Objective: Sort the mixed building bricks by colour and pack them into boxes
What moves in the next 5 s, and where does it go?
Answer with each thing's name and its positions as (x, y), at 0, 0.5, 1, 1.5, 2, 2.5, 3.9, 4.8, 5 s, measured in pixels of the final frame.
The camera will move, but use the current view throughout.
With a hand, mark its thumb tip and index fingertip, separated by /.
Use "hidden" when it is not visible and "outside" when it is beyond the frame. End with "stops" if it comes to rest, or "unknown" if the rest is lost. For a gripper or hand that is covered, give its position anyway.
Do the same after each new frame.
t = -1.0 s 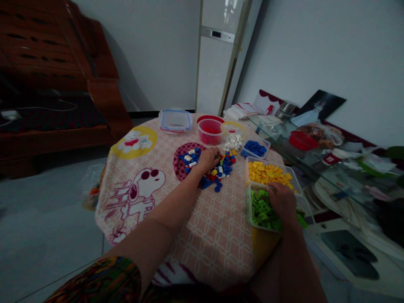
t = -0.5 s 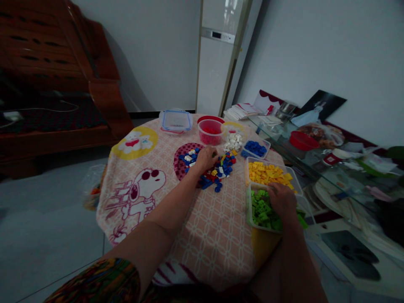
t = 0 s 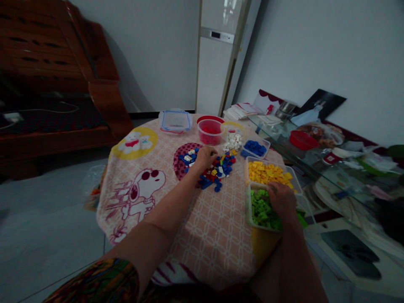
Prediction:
left hand: (215, 156)/(217, 155) (226, 158)/(228, 157) (264, 192)/(273, 190) (232, 168)/(230, 164) (224, 158)/(224, 156) (222, 156)/(221, 162) (219, 159)/(221, 159) (220, 157)/(219, 159) (232, 160)/(231, 161)

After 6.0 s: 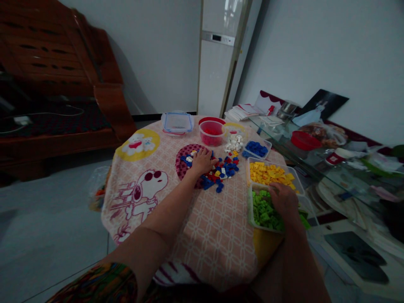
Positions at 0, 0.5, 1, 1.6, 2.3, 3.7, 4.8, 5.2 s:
thin yellow brick: hidden hidden hidden hidden (202, 156) (202, 156) (207, 150) (245, 168)
left hand: (216, 160)/(212, 154) (229, 169)/(225, 161) (199, 154)/(200, 148) (213, 163)/(210, 150) (194, 150)/(197, 147) (242, 166)/(250, 161) (207, 153)/(208, 151) (242, 171)/(245, 169)

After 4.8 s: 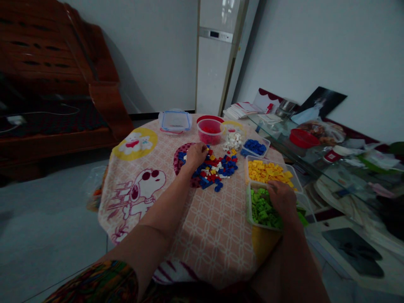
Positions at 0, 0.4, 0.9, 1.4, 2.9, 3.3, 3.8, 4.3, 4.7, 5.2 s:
thin yellow brick: (206, 149) (243, 167) hidden hidden hidden hidden hidden hidden hidden hidden
small yellow brick: (213, 157) (213, 157) (213, 157) (213, 156) (212, 158) (222, 161) (251, 167) hidden hidden hidden
left hand: (205, 152)/(206, 150) (240, 169)/(243, 167) (229, 159)/(234, 154) (213, 157)/(214, 155) (209, 164)/(212, 164) (218, 163)/(223, 163) (246, 173)/(255, 168) (245, 177)/(251, 177) (245, 180)/(252, 177) (203, 162)/(203, 163)
right hand: (269, 186)/(267, 184) (269, 186)/(267, 184) (270, 186)/(267, 183) (269, 186)/(267, 184) (269, 186)/(267, 184) (269, 186)/(267, 184) (267, 184)/(264, 181) (259, 182)/(256, 180) (264, 182)/(260, 179) (257, 185)/(255, 179)

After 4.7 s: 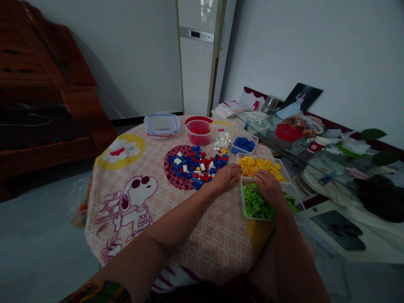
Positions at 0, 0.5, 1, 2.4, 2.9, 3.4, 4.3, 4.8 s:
left hand: (237, 177)/(243, 174) (194, 163)/(195, 164) (196, 167)/(201, 166) (203, 160)/(207, 160) (217, 161)/(215, 162) (219, 162)/(217, 164) (234, 164)/(238, 160) (231, 159)/(230, 157)

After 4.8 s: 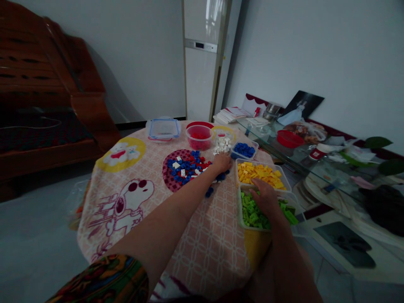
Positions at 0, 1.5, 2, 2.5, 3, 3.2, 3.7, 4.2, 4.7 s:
yellow brick: (225, 157) (250, 173) hidden hidden hidden hidden hidden hidden hidden
tiny yellow brick: hidden hidden hidden hidden hidden hidden hidden (213, 162) (242, 171)
left hand: (231, 164)/(229, 163) (246, 180)/(253, 176) (201, 164)/(204, 164) (210, 165)/(212, 165) (213, 163)/(215, 163) (212, 163)/(214, 162) (209, 166)/(210, 166) (211, 163)/(212, 164) (240, 174)/(242, 173)

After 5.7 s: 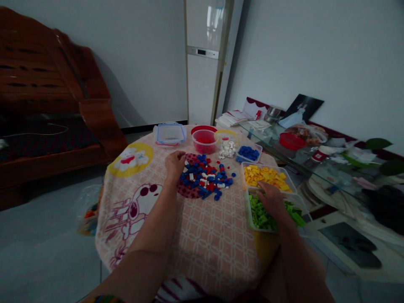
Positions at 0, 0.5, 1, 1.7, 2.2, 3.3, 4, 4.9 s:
left hand: (183, 157)/(185, 154) (183, 166)/(180, 161) (182, 168)/(183, 164) (181, 160)/(180, 156) (179, 157)/(181, 155) (180, 157)/(183, 157) (187, 164)/(188, 163) (195, 154)/(195, 156)
right hand: (258, 191)/(255, 183) (258, 189)/(255, 183) (264, 189)/(262, 190) (254, 182)/(248, 177) (223, 169)/(222, 167) unknown

